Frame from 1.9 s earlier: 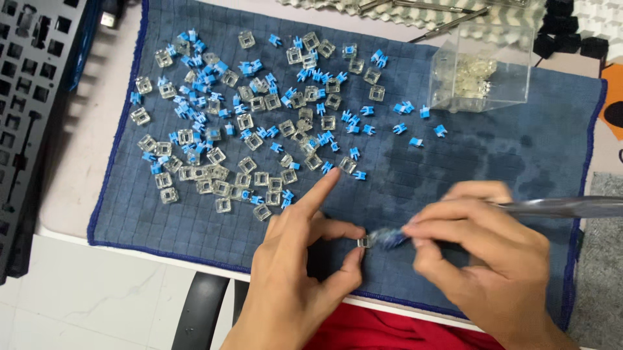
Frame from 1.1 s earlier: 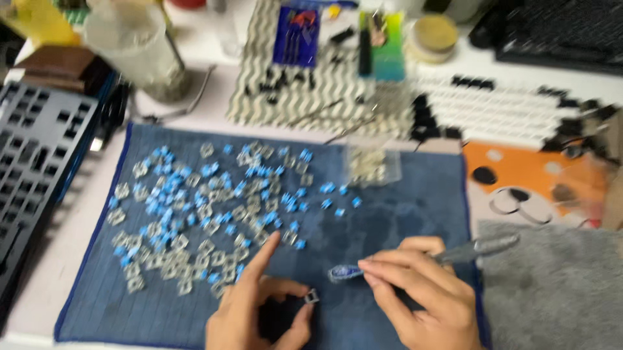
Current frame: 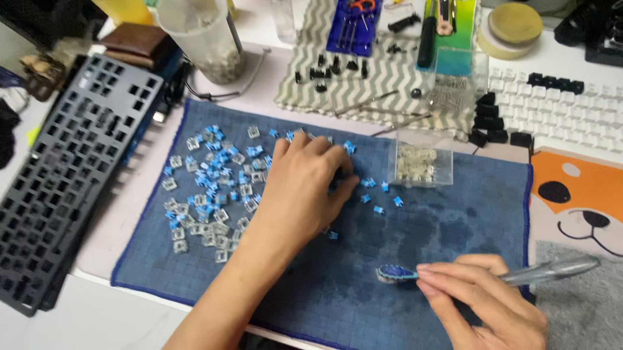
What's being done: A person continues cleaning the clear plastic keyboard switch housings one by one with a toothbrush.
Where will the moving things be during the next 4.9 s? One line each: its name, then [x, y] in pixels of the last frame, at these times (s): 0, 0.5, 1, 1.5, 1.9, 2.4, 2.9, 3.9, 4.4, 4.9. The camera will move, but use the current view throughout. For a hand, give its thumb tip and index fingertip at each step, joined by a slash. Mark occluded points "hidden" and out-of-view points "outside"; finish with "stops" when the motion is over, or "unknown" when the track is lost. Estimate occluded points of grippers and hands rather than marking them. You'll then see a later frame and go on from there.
toothbrush with gray handle and blue head: [494, 278] [487, 276] [435, 277] [415, 273] [398, 269] [402, 258] [446, 250] [458, 273] [443, 275] [438, 273]
clear plastic switch housing: hidden [334, 269] [331, 289] [323, 292] [324, 291] [325, 288] [326, 286] [317, 280] [313, 277] [320, 294]
left hand: [353, 181]/[342, 173] [338, 286]/[324, 273] [331, 302]/[324, 263] [328, 300]/[298, 240] [323, 304]/[287, 238] [325, 304]/[287, 237] [331, 304]/[305, 251] [324, 310]/[314, 304] [305, 297]/[303, 271] [313, 296]/[311, 289]
right hand: [421, 272]/[421, 278] [424, 270]/[427, 264] [364, 285]/[367, 285] [343, 289]/[348, 288] [321, 293]/[328, 293] [316, 295]/[333, 285] [376, 256]/[393, 258] [383, 282]/[397, 286] [370, 286]/[378, 280] [367, 283]/[378, 277]

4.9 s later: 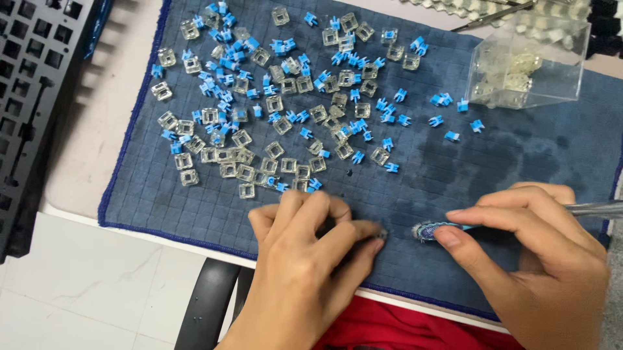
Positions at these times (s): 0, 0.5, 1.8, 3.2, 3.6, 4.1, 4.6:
toothbrush with gray handle and blue head: [550, 212] [569, 218] [514, 198] outside outside outside outside
clear plastic switch housing: [381, 234] [381, 249] [375, 225] hidden hidden hidden hidden
clear plastic switch housing: [380, 156] [380, 156] [380, 156] [380, 156] [380, 156] [379, 151] [367, 211]
left hand: [380, 238]/[379, 229] [384, 258]/[379, 240] [382, 234]/[374, 219] [582, 63]/[599, 6] [396, 61]/[368, 78] [373, 173]/[397, 145] [380, 226]/[372, 206]
right hand: [437, 222]/[455, 216] [447, 226]/[464, 222] [394, 215]/[401, 217] [524, 209]/[528, 216] [524, 202]/[525, 214] [508, 196]/[516, 208] [504, 201]/[514, 212]

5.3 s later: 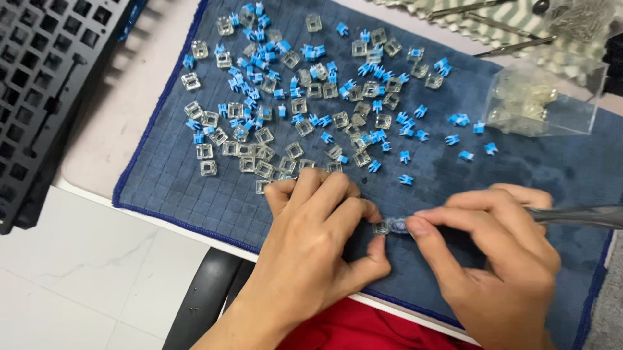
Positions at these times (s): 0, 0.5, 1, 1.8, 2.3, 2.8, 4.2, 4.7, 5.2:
toothbrush with gray handle and blue head: [521, 216] [512, 220] [514, 212] [568, 212] [551, 211] [510, 207] [544, 199] [613, 234] [608, 235]
clear plastic switch housing: [380, 228] [382, 228] [382, 228] [395, 236] [388, 220] [378, 226] [396, 220] [461, 142] hidden
left hand: [384, 235]/[371, 222] [385, 235]/[369, 220] [387, 235]/[374, 219] [398, 239]/[380, 242] [394, 239]/[394, 208] [387, 229]/[375, 213] [398, 226]/[393, 213] [474, 164]/[470, 143] [504, 66]/[508, 48]
right hand: [413, 211]/[424, 219] [405, 214]/[412, 221] [405, 210]/[412, 220] [454, 199]/[463, 213] [440, 203]/[449, 214] [393, 217]/[402, 213] [423, 199]/[432, 203] [484, 220]/[480, 219] [479, 223]/[479, 226]

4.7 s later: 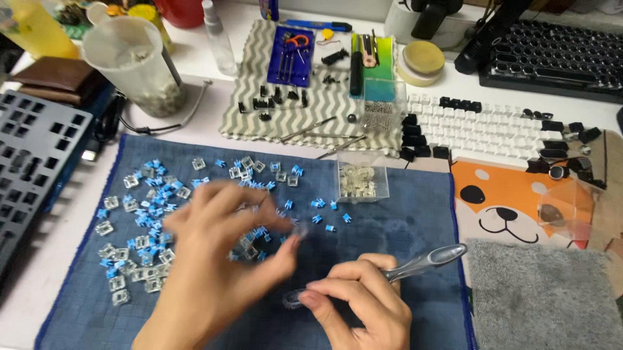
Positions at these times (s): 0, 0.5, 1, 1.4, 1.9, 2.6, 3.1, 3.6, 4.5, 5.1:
toothbrush with gray handle and blue head: [387, 275] [385, 277] [375, 274] [369, 274] [374, 271] [336, 280] [321, 291] [309, 262] [354, 262] [372, 277]
clear plastic switch housing: hidden hidden hidden hidden [252, 302] [253, 312] [252, 316] [245, 318] [254, 311] [255, 314]
left hand: [299, 248]/[290, 235] [291, 185]/[291, 174] [245, 252]/[238, 241] [237, 251]/[234, 248] [255, 310]/[250, 301] [255, 320]/[242, 308] [255, 325]/[241, 304] [251, 323]/[238, 288] [247, 334]/[250, 304] [252, 317]/[252, 304]
right hand: [303, 289]/[311, 288] [301, 293]/[310, 294] [300, 290]/[307, 291] [297, 291]/[306, 292] [303, 281]/[310, 287] [278, 296]/[277, 294] [269, 307]/[261, 312] [263, 297]/[263, 289] [301, 287]/[306, 277] [314, 298]/[314, 293]

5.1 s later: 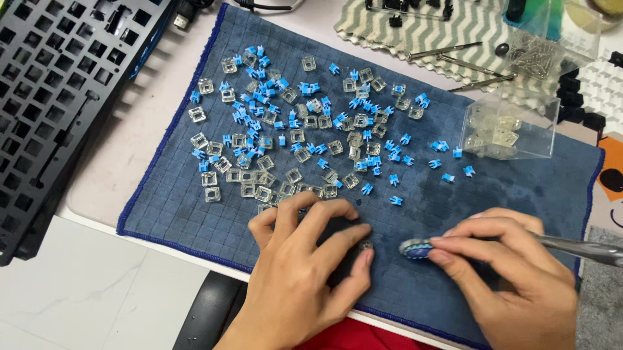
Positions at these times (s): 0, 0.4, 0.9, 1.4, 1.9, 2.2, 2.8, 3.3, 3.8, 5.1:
toothbrush with gray handle and blue head: [531, 241] [533, 239] [491, 232] [475, 217] [475, 212] [498, 220] [438, 228] [440, 231] [419, 230] [535, 242]
clear plastic switch housing: hidden hidden hidden hidden hidden hidden [304, 223] [304, 224] [305, 224] [360, 259]
left hand: [369, 249]/[369, 235] [369, 251]/[371, 243] [363, 253]/[358, 193] [363, 253]/[348, 181] [364, 252]/[350, 180] [363, 253]/[349, 179] [320, 238]/[329, 197] [309, 236]/[292, 225] [306, 237]/[298, 225] [350, 272]/[368, 226]
right hand: [431, 245]/[435, 241] [430, 244]/[437, 238] [390, 232]/[395, 229] [370, 234]/[374, 234] [380, 233]/[384, 231] [393, 225]/[399, 232] [379, 250]/[379, 245] [374, 253]/[376, 233] [359, 258]/[355, 239] [423, 255]/[430, 247]

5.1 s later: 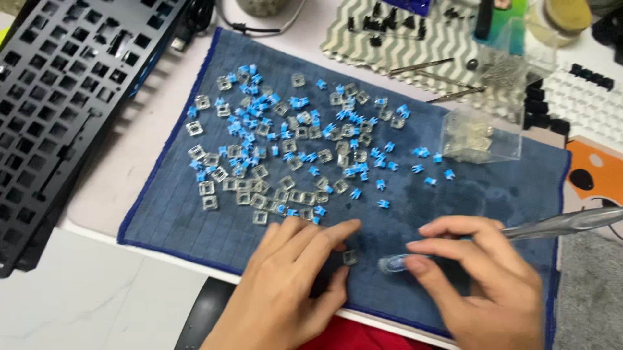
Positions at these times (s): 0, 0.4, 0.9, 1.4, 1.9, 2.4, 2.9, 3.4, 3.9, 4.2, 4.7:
toothbrush with gray handle and blue head: [506, 234] [459, 236] [451, 240] [451, 225] [447, 218] [487, 214] [493, 226] [491, 226] [473, 216] [470, 213] [474, 210]
clear plastic switch housing: [350, 258] [343, 258] [340, 259] [342, 258] [344, 257] [350, 256] [346, 239] [353, 250] [350, 246] [350, 247] [361, 245]
left hand: [342, 271]/[356, 226] [340, 268]/[341, 206] [341, 264]/[333, 203] [342, 264]/[333, 205] [343, 263]/[330, 207] [349, 265]/[344, 214] [344, 246]/[341, 227] [357, 258]/[351, 240] [356, 254]/[346, 240] [353, 250]/[344, 243] [364, 253]/[355, 243]
right hand: [408, 252]/[414, 244] [373, 244]/[378, 241] [360, 248]/[370, 247] [362, 248]/[367, 243] [364, 246]/[366, 243] [401, 224]/[406, 227] [401, 235]/[408, 235] [394, 240]/[398, 237] [379, 235]/[381, 229] [378, 230]/[378, 226] [389, 225]/[390, 226]

